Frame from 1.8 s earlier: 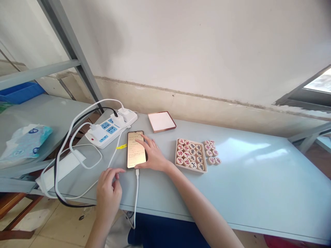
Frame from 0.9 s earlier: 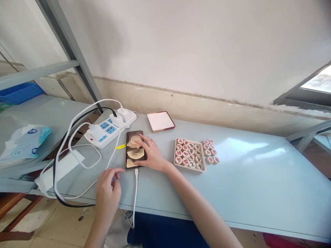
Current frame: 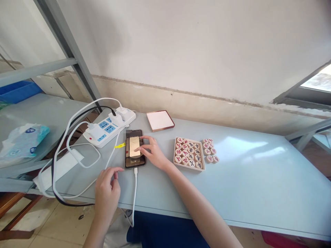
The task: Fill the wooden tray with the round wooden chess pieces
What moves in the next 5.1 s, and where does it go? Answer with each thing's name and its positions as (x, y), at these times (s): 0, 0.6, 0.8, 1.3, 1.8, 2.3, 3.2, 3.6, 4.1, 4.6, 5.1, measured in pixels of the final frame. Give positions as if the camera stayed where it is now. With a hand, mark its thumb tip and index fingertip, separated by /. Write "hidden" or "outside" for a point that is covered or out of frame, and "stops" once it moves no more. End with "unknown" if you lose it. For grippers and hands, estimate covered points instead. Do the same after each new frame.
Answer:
cluster of round wooden chess pieces: (209, 151) (209, 151) (209, 151) (209, 151) (209, 151) (209, 151) (209, 151) (209, 151) (215, 147) (211, 148) (226, 148)
left hand: (114, 180)/(123, 171) (114, 179)/(123, 172) (114, 180)/(123, 172) (114, 179)/(123, 171) (114, 179)/(123, 172) (132, 170)/(119, 158) (165, 160)/(159, 146) (180, 137)/(178, 136) (180, 140)/(177, 140) (176, 138)/(174, 138) (176, 137)/(175, 137)
right hand: (139, 148)/(135, 151) (139, 149)/(134, 152) (139, 149)/(134, 152) (139, 148)/(135, 147) (138, 150)/(135, 145) (149, 140)/(140, 141) (202, 147)/(201, 142) (219, 173)/(216, 165) (208, 145)/(207, 141) (200, 143)/(203, 133) (217, 143)/(216, 136)

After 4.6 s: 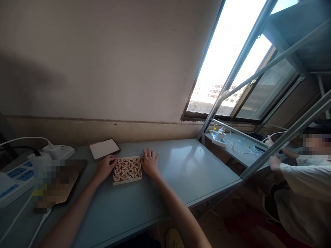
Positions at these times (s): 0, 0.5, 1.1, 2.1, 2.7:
cluster of round wooden chess pieces: (149, 159) (159, 155) (162, 156) stops
round wooden chess piece with red character: hidden hidden (128, 163) (156, 154) hidden
right hand: (142, 158)/(144, 149) (155, 154)/(155, 149) (127, 167)/(126, 161) (157, 157)/(155, 155) (139, 165)/(136, 161)

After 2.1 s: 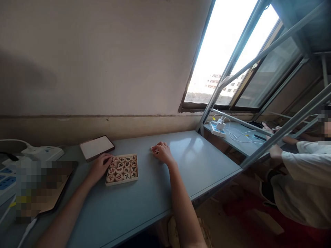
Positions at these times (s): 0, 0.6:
right hand: (154, 152)/(153, 150) (135, 163)/(131, 158)

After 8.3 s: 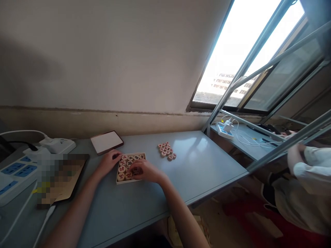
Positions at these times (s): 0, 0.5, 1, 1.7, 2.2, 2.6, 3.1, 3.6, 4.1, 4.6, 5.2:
cluster of round wooden chess pieces: (167, 151) (167, 151) (166, 152) (170, 149) (180, 148) stops
round wooden chess piece with red character: (130, 174) (162, 160) (164, 158) hidden hidden hidden hidden hidden hidden hidden hidden
round wooden chess piece with red character: hidden (124, 158) (124, 158) (124, 158) (124, 158) (122, 158) (143, 146) (164, 144) hidden hidden hidden
round wooden chess piece with red character: (123, 163) (123, 163) (123, 163) (123, 163) (123, 163) (123, 163) (123, 163) (123, 163) (124, 164) (166, 151) hidden
right hand: (132, 178)/(127, 173) (161, 161)/(162, 159) (163, 159)/(164, 148) (161, 146)/(161, 141) (169, 145)/(169, 137) (126, 159)/(118, 156) (142, 147)/(140, 142) (164, 145)/(159, 144) (126, 167)/(121, 163) (167, 150)/(164, 151) (125, 176)/(118, 172)

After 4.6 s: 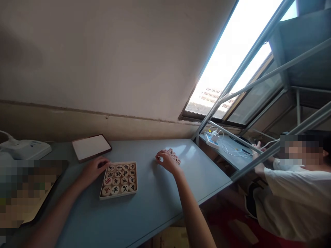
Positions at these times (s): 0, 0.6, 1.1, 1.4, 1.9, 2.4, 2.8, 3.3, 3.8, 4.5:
round wooden chess piece with red character: (108, 181) (107, 182) (153, 166) (154, 166) (157, 164) hidden hidden hidden hidden hidden
round wooden chess piece with red character: (106, 191) (106, 191) (106, 191) (106, 191) (104, 190) (148, 170) (161, 163) hidden hidden hidden
left hand: (112, 162)/(111, 164) (112, 161)/(111, 165) (111, 161)/(112, 164) (111, 161)/(112, 165) (111, 161)/(111, 164) (110, 160)/(111, 164) (110, 161)/(111, 164) (110, 161)/(111, 164) (110, 161)/(111, 163) (28, 220)/(34, 190)
right hand: (159, 158)/(156, 158) (112, 189)/(103, 183) (153, 165)/(150, 164) (152, 168)/(145, 166) (105, 192)/(96, 197) (147, 173)/(145, 170) (158, 165)/(156, 155) (159, 154)/(155, 147) (132, 166)/(130, 165) (133, 166)/(133, 166)

